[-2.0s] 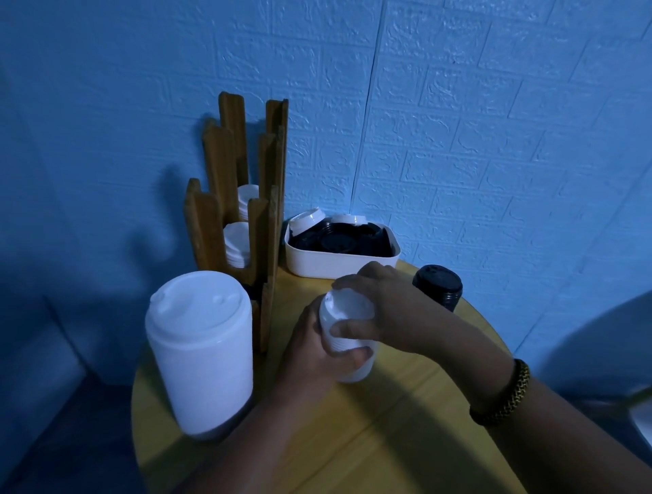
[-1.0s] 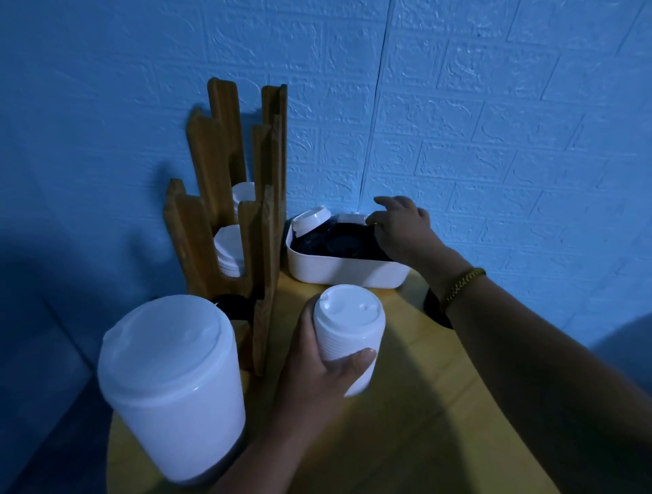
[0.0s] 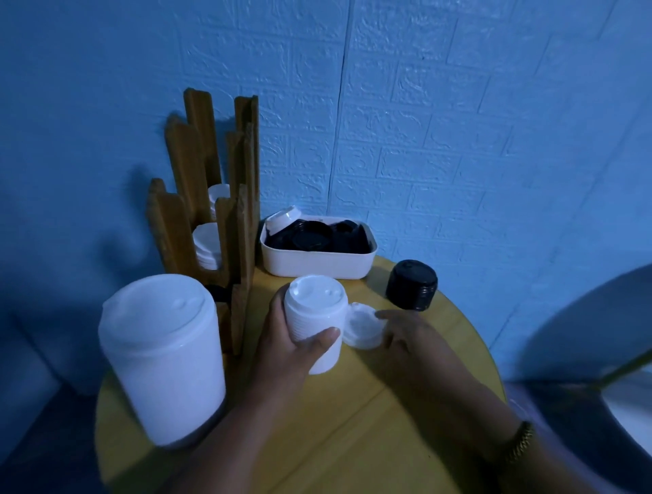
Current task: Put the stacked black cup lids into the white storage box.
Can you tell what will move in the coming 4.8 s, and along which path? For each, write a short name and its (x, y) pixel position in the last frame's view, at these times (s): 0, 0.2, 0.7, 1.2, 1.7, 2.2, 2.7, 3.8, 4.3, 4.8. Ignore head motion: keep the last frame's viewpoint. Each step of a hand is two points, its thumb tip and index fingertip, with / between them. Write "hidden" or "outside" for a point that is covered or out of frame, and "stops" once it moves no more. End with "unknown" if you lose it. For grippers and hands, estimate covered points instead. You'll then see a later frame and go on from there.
short stack of white lids: (316, 324) (315, 325) (317, 326) (323, 344) (320, 345) (310, 319) (308, 313) (308, 325) stops
white cup lid: (363, 325) (359, 327) (381, 286) (301, 304) (301, 305) (301, 281) (301, 274) (302, 301) stops
white cup lid: (283, 220) (283, 220) (283, 220) (283, 220) (283, 220) (283, 220) (283, 218) (376, 323) (364, 332) (370, 326)
left hand: (340, 333)/(300, 283) (340, 332)/(301, 285) (341, 335)/(301, 284) (344, 345)/(316, 292) (347, 349)/(311, 293) (337, 324)/(292, 278) (331, 324)/(293, 282) (332, 329)/(290, 281) (336, 329)/(291, 283) (331, 333)/(290, 281)
right hand: (394, 342)/(382, 344) (344, 325)/(366, 296) (365, 287)/(379, 262) (298, 315)/(290, 277) (290, 308)/(292, 274) (321, 211)/(317, 221) (280, 192)/(286, 214) (394, 319)/(392, 302) (353, 335)/(370, 305) (350, 346)/(374, 301)

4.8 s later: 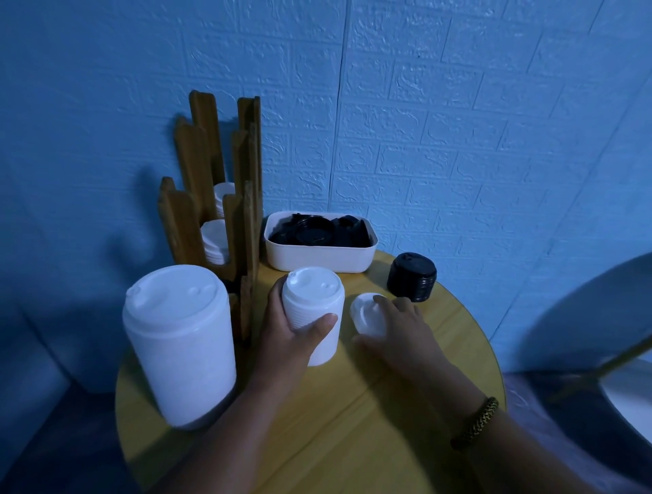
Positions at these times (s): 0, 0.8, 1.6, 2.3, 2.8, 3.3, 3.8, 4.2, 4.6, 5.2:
short stack of white lids: (314, 315) (321, 329) (322, 317) (326, 333) (332, 335) (337, 346) (328, 338) (324, 333) (340, 325) (356, 288)
white cup lid: (372, 315) (316, 293) (377, 288) (321, 293) (334, 296) (345, 311) (334, 306) (330, 301) (343, 300) (360, 261)
left hand: (336, 319)/(296, 273) (342, 332)/(306, 286) (346, 333)/(306, 282) (349, 334)/(305, 285) (346, 349)/(322, 303) (278, 415)/(275, 393) (224, 395)/(157, 345) (216, 414)/(160, 415) (361, 371)/(314, 295) (375, 317)/(335, 270)
right hand: (353, 334)/(375, 292) (308, 307)/(297, 272) (364, 301)/(377, 271) (306, 320)/(315, 260) (312, 310)/(332, 258) (320, 334)/(350, 271) (305, 348)/(354, 280) (305, 341)/(347, 282) (331, 337)/(357, 280) (397, 278)/(433, 254)

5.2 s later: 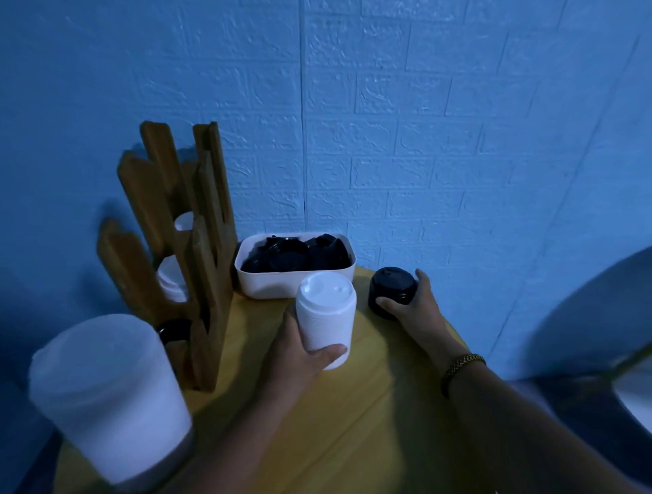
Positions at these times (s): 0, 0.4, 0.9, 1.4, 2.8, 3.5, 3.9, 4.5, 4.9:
short stack of white lids: (326, 319) (343, 298) (351, 305) (353, 297) (390, 273) stops
stack of black lids: (393, 291) (408, 343) (318, 388) (301, 347) (300, 362) (299, 389) (298, 394) (300, 400) (303, 397)
white storage box: (294, 266) (294, 266) (294, 266) (294, 266) (293, 277) (292, 298) stops
white cup lid: (326, 290) (344, 273) (354, 275) (357, 269) (392, 248) stops
black cup lid: hidden hidden hidden hidden hidden (291, 280) (325, 342) (302, 376) (308, 372)
left hand: (347, 351)/(305, 299) (364, 326)/(324, 283) (345, 413)/(303, 323) (322, 361)/(286, 311) (319, 379)/(287, 326) (316, 414)/(283, 344) (315, 419)/(284, 345) (318, 424)/(287, 349) (320, 430)/(288, 347)
right hand: (376, 300)/(415, 271) (394, 362)/(421, 317) (356, 362)/(375, 323) (338, 307)/(370, 274) (327, 286)/(324, 288) (304, 288)/(297, 284) (347, 309)/(331, 311) (285, 397)/(305, 343) (309, 399)/(306, 351)

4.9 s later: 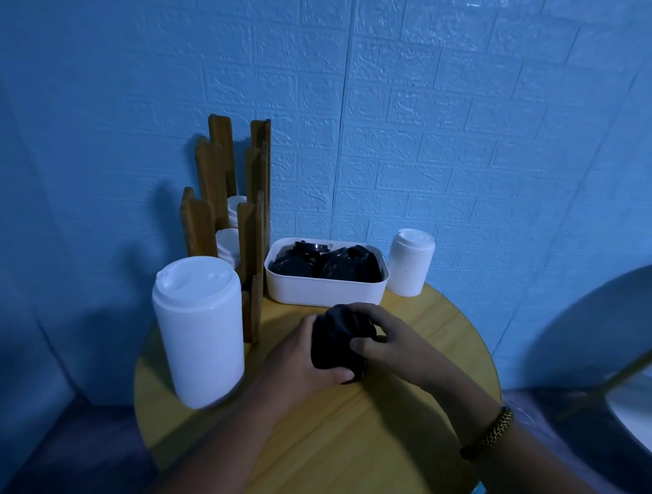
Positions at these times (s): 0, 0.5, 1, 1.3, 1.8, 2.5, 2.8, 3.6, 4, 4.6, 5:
stack of black lids: (338, 350) (338, 349) (336, 351) (332, 349) (334, 336) (334, 336) (333, 337) (332, 338) (334, 339) (328, 342) (331, 334)
black cup lid: (347, 325) (352, 320) (337, 329) (332, 328) (335, 321) (335, 321) (334, 321) (333, 322) (334, 323) hidden hidden
black cup lid: hidden hidden hidden hidden (351, 265) (385, 343) (380, 342) (378, 339) (377, 309) (328, 322) (330, 318)
left hand: (355, 374)/(325, 310) (353, 372)/(321, 310) (352, 372)/(317, 303) (346, 369)/(323, 310) (346, 361)/(316, 304) (346, 361)/(319, 307) (346, 361)/(319, 307) (344, 355)/(315, 298) (347, 359)/(322, 306) (346, 360)/(320, 306) (346, 354)/(312, 302)
right hand: (349, 344)/(345, 309) (354, 337)/(350, 302) (331, 353)/(320, 318) (314, 348)/(321, 315) (361, 260)/(357, 268) (404, 323)/(394, 319) (365, 341)/(374, 318) (365, 356)/(375, 304) (369, 326)/(375, 282) (313, 336)/(310, 306) (347, 262)/(346, 266)

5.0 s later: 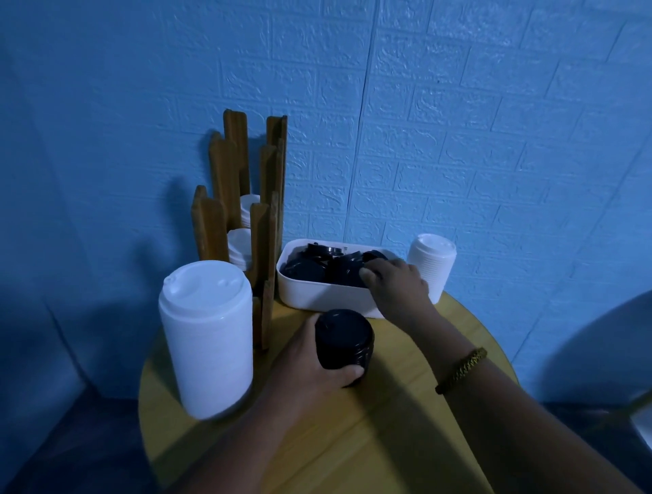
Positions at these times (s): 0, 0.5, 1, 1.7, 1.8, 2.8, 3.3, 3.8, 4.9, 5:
stack of black lids: (344, 345) (345, 345) (344, 346) (337, 350) (338, 351) (346, 361) (345, 360) (347, 361) (349, 352) (350, 352)
black cup lid: hidden (348, 265) (410, 363) (339, 329) (338, 329) (345, 337) (344, 339) (347, 340) (350, 333) (351, 332)
left hand: (361, 368)/(325, 309) (361, 367)/(326, 309) (363, 370)/(333, 314) (367, 374)/(323, 311) (365, 375)/(320, 308) (372, 387)/(336, 313) (370, 391)/(334, 305) (374, 391)/(343, 318) (368, 362)/(339, 312) (369, 362)/(338, 310)
right hand: (364, 268)/(362, 273) (359, 268)/(364, 276) (420, 342)/(418, 343) (319, 343)/(333, 301) (319, 346)/(330, 303) (331, 361)/(328, 311) (328, 359)/(326, 311) (329, 360)/(327, 315) (385, 278)/(377, 271) (392, 279)/(386, 272)

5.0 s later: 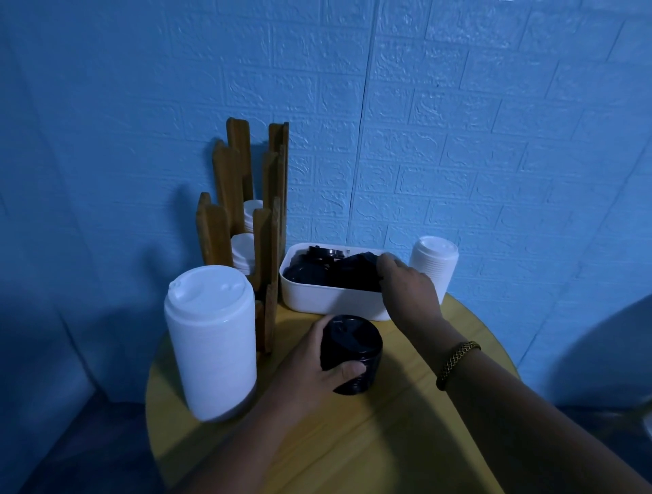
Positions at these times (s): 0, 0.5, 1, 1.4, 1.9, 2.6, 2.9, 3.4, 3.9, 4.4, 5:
black cup lid: (358, 270) (402, 321) (396, 353) (408, 324) (348, 338) (353, 335) (352, 334) (348, 334) (348, 333) (347, 333) hidden
black cup lid: hidden hidden hidden hidden hidden hidden (355, 268) (393, 343) (396, 346) (393, 344) (353, 344)
left hand: (370, 364)/(340, 313) (364, 365)/(339, 316) (365, 366)/(338, 314) (367, 369)/(341, 317) (365, 380)/(338, 314) (370, 380)/(340, 318) (369, 380)/(338, 316) (368, 377)/(340, 318) (371, 377)/(340, 317) (369, 378)/(339, 318) (372, 386)/(345, 319)
right hand: (394, 281)/(387, 275) (414, 352)/(410, 320) (388, 371)/(391, 325) (391, 335)/(407, 298) (340, 361)/(325, 317) (349, 280)/(347, 280) (365, 288)/(365, 262) (424, 384)/(410, 377) (397, 369)/(396, 317) (381, 358)/(399, 306) (354, 370)/(343, 308)

